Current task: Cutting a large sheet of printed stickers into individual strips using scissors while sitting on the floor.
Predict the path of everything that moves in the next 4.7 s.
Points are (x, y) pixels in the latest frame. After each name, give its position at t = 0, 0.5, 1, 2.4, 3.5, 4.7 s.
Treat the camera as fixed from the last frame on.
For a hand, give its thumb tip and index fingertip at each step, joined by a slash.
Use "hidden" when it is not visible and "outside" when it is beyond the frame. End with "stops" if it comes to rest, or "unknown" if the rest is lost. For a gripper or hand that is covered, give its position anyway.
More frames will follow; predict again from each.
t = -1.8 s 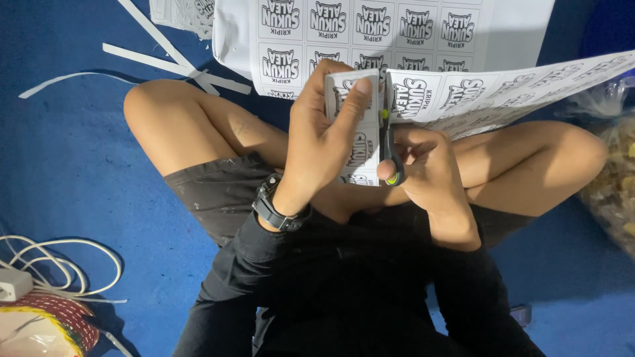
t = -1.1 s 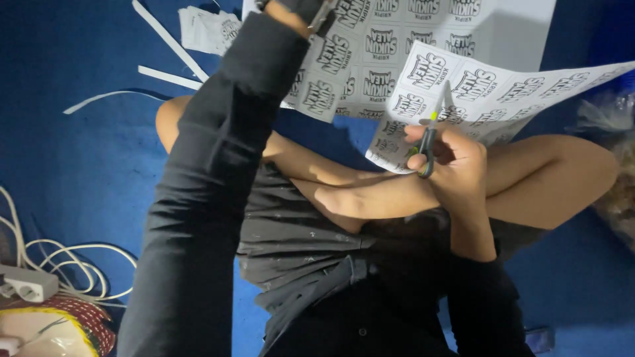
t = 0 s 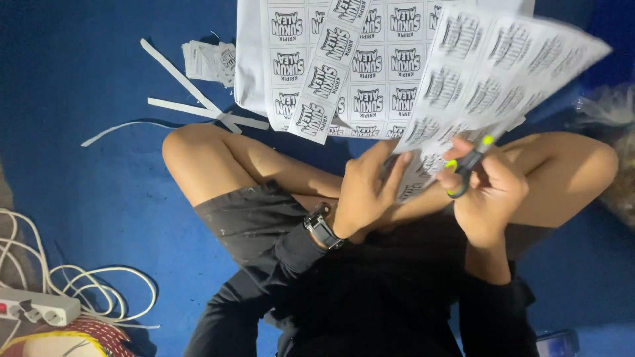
black and green scissors: (478, 151) (409, 193) (393, 196) (389, 188) stops
large printed sticker sheet: (481, 84) (435, 83) (447, 96) (440, 93) (436, 90) (437, 96)
left hand: (407, 155)/(402, 154) (350, 97)/(333, 70) (367, 133)/(365, 93) (372, 155)/(355, 91) (369, 159)/(355, 91) (373, 149)/(364, 102)
right hand: (431, 173)/(453, 144) (398, 225)/(390, 193) (393, 220)/(377, 193) (380, 219)/(369, 189) (380, 214)/(370, 190) (385, 214)/(371, 189)

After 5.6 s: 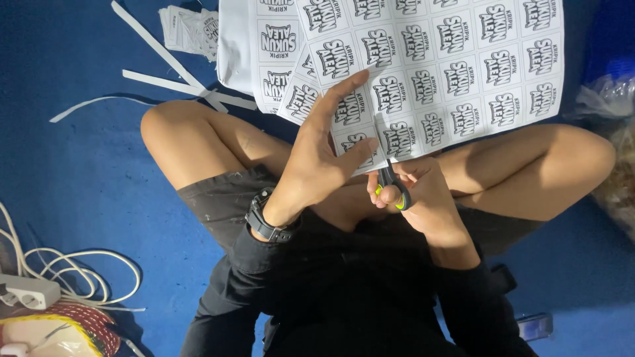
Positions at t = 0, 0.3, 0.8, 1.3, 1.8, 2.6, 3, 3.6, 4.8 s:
black and green scissors: (386, 165) (388, 157) (387, 152) (387, 152) (390, 156) (388, 149) (397, 207) (427, 184) (393, 161)
large printed sticker sheet: (437, 69) (438, 76) (439, 88) (442, 92) (435, 87) (432, 78) (433, 77) (435, 80) (437, 80)
left hand: (369, 149)/(366, 78) (374, 154)/(368, 82) (376, 160)/(369, 88) (374, 126)/(361, 70) (375, 133)/(363, 67) (374, 132)/(361, 64) (364, 122)/(358, 68) (360, 134)/(358, 82) (376, 153)/(374, 88)
right hand: (378, 197)/(375, 182) (384, 191)/(378, 140) (386, 181)/(381, 137) (381, 184)/(381, 137) (384, 186)/(386, 136) (382, 182)/(383, 138) (399, 238)/(382, 215) (419, 222)/(399, 189) (392, 202)/(381, 166)

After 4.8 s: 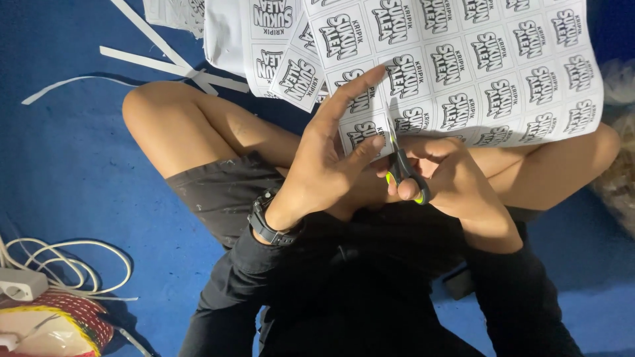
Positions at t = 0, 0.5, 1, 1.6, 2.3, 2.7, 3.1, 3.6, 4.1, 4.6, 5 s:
left hand: (380, 146)/(381, 75) (379, 151)/(383, 74) (381, 159)/(375, 63) (385, 127)/(379, 58) (393, 141)/(385, 66) (395, 140)/(377, 51) (385, 128)/(377, 46) (388, 140)/(384, 53) (394, 152)/(384, 57) (382, 123)/(381, 38) (388, 132)/(383, 45)
right hand: (396, 198)/(383, 159) (389, 190)/(382, 160) (394, 186)/(385, 164) (391, 189)/(384, 171) (390, 181)/(389, 171) (395, 184)/(391, 174) (397, 192)/(384, 176) (392, 185)/(382, 169) (393, 180)/(382, 160) (392, 183)/(379, 160) (393, 180)/(379, 155)

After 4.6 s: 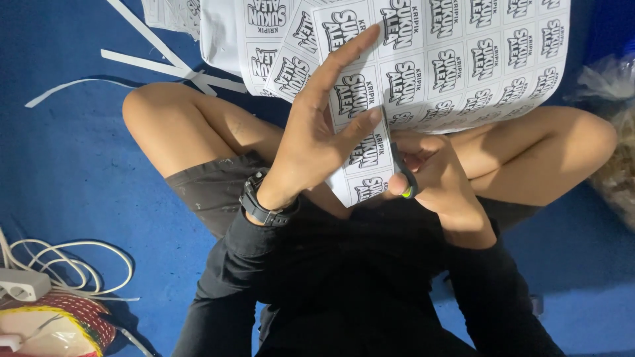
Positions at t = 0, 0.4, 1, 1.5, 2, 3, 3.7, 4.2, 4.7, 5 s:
black and green scissors: (394, 149) (393, 143) (395, 138) (397, 129) (394, 119) (393, 107) (390, 96) (406, 76) (421, 69) (413, 82)
large printed sticker sheet: (446, 71) (448, 75) (451, 76) (458, 71) (458, 72) (460, 76) (471, 80) (492, 80) stops
printed sticker strip: hidden hidden hidden hidden hidden hidden (362, 117) (343, 76) (333, 24) outside
left hand: (377, 123)/(373, 39) (384, 132)/(376, 46) (392, 143)/(376, 50) (390, 152)/(379, 56) (387, 154)/(375, 57) (386, 155)/(376, 62) (383, 153)/(376, 61) (366, 83)/outside unknown
right hand: (388, 183)/(376, 160) (389, 179)/(377, 155) (395, 169)/(383, 151) (394, 160)/(382, 140) (393, 156)/(384, 140) (396, 144)/(372, 112) (389, 127)/(382, 123) (415, 114)/(379, 77) (440, 86)/(400, 50) (430, 95)/(394, 59)

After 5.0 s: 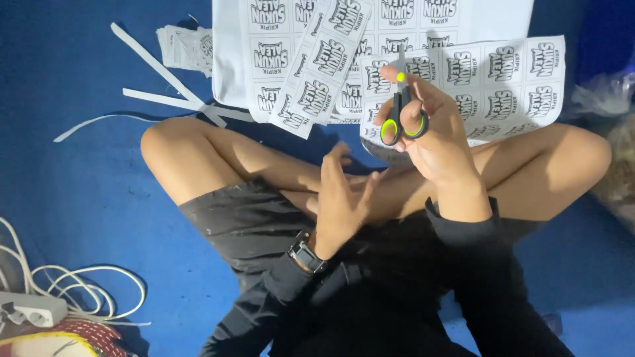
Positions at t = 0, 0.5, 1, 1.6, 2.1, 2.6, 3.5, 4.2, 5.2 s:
black and green scissors: (402, 91) (402, 91) (484, 172) (473, 171) (401, 154) (408, 148) (403, 148) (396, 129) (394, 124)
large printed sticker sheet: (466, 89) (479, 73) outside outside outside outside outside outside outside
left hand: (376, 172)/(348, 146) (379, 161)/(369, 159) (340, 51)/outside outside (353, 34)/(365, 4) (359, 64)/(359, 34) (373, 60)/(368, 18) (380, 84)/(372, 19) (383, 82)/(372, 20)
right hand: (416, 103)/(386, 71) (412, 114)/(384, 84) (519, 215)/(454, 149) (507, 214)/(447, 154) (408, 179)/(382, 140) (400, 192)/(390, 142) (409, 181)/(378, 159) (394, 156)/(374, 151) (397, 151)/(383, 158)

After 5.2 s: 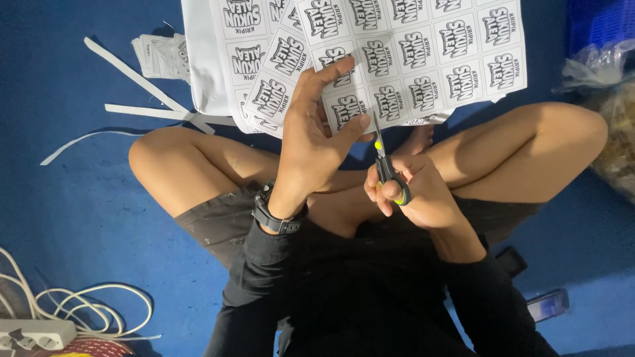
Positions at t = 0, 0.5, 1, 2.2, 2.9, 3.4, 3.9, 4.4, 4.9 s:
black and green scissors: (382, 157) (382, 148) (381, 146) (384, 124) (383, 121) (385, 130) (386, 147) (386, 141) (384, 137)
large printed sticker sheet: (413, 45) (414, 45) (411, 44) (421, 49) (426, 57) (422, 58) (414, 64) (416, 65) (421, 67)
left hand: (368, 119)/(352, 63) (370, 121)/(353, 62) (368, 118)/(350, 59) (370, 133)/(355, 72) (374, 143)/(360, 83) (368, 136)/(350, 80) (359, 119)/(340, 54) (360, 123)/(341, 55) (366, 131)/(342, 57)
right hand: (387, 187)/(374, 188) (389, 176)/(372, 179) (384, 172)/(372, 177) (393, 143)/(373, 141) (394, 139)/(376, 147) (398, 151)/(392, 141) (393, 175)/(377, 159) (388, 166)/(388, 170) (395, 154)/(388, 162)

